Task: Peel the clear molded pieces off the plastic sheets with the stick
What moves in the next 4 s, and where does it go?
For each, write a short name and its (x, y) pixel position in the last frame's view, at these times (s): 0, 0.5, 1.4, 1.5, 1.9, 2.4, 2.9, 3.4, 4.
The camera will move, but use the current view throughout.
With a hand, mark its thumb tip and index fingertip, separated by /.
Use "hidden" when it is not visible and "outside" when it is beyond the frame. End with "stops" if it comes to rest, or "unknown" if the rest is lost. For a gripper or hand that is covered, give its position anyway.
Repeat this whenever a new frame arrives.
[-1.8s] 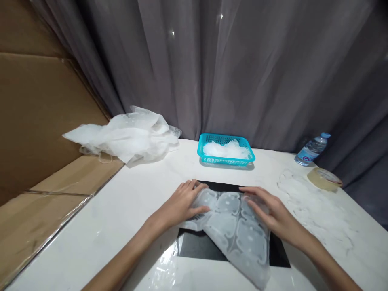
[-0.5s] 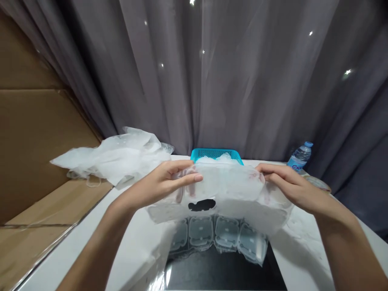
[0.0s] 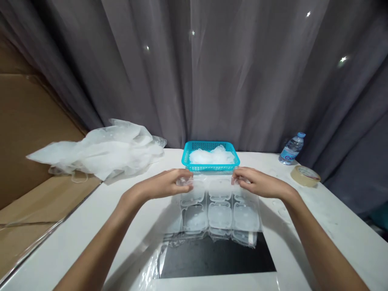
translucent molded plastic sheet: (215, 210) (215, 220) (217, 224) (216, 224) (213, 225) (212, 225) (210, 229) (213, 227) (213, 222)
white stick tool: (246, 261) (246, 261) (256, 216) (250, 206) (213, 211) (223, 238) (217, 231) (222, 219) (244, 202)
left hand: (195, 187)/(191, 187) (201, 199)/(199, 202) (207, 204)/(213, 206) (207, 205)/(213, 206) (206, 203)/(211, 203) (203, 205)/(206, 204) (206, 207)/(204, 211) (208, 208)/(207, 210) (202, 197)/(199, 203)
right hand: (239, 181)/(233, 185) (253, 207)/(253, 195) (261, 203)/(266, 209) (259, 197)/(262, 204) (243, 211)/(229, 203) (226, 215)/(216, 212) (215, 215)/(213, 211) (213, 202)/(212, 201) (231, 190)/(222, 199)

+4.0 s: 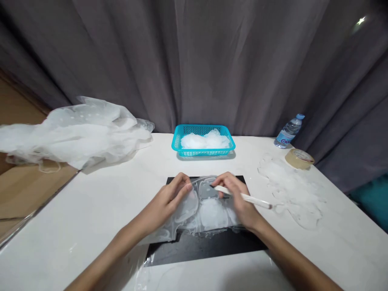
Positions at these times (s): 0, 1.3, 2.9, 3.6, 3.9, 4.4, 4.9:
translucent molded plastic sheet: (205, 210) (195, 217) outside (203, 227) (206, 225) (203, 223) (209, 221)
white stick tool: (244, 196) (205, 216) hidden (212, 178) (215, 173) (224, 192) (224, 184)
left hand: (193, 184)/(189, 191) (199, 192)/(191, 201) (140, 197)/(145, 202) (197, 178)/(197, 168) (203, 203)/(201, 182) (188, 181)/(194, 175) (202, 266)/(207, 208)
right hand: (225, 176)/(215, 186) (205, 195)/(203, 206) (279, 258)/(264, 269) (216, 175)/(206, 172) (217, 171)/(212, 173) (216, 204)/(219, 183) (227, 186)/(219, 178)

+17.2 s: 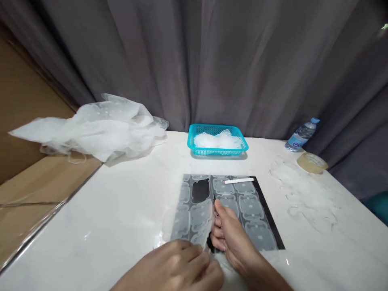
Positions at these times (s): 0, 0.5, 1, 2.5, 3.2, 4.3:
small metal snips: hidden (218, 220) (219, 222) (220, 214) (218, 206) (213, 196)

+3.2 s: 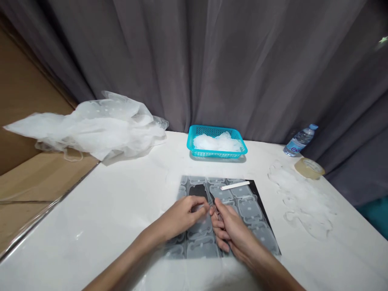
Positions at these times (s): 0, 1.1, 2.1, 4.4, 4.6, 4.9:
translucent molded plastic sheet: (211, 217) (208, 217) (238, 219) stops
translucent plastic sheet half: hidden hidden (183, 222) (80, 211) stops
small metal snips: (217, 209) (209, 200) (214, 209) (311, 164) stops
left hand: (206, 208)/(204, 218) (202, 214)/(194, 222) (193, 178)/(186, 175) unknown
right hand: (215, 195)/(211, 212) (208, 184)/(209, 203) (215, 197)/(208, 214) (313, 164)/(311, 169) (312, 166)/(313, 169) (306, 158)/(307, 158)

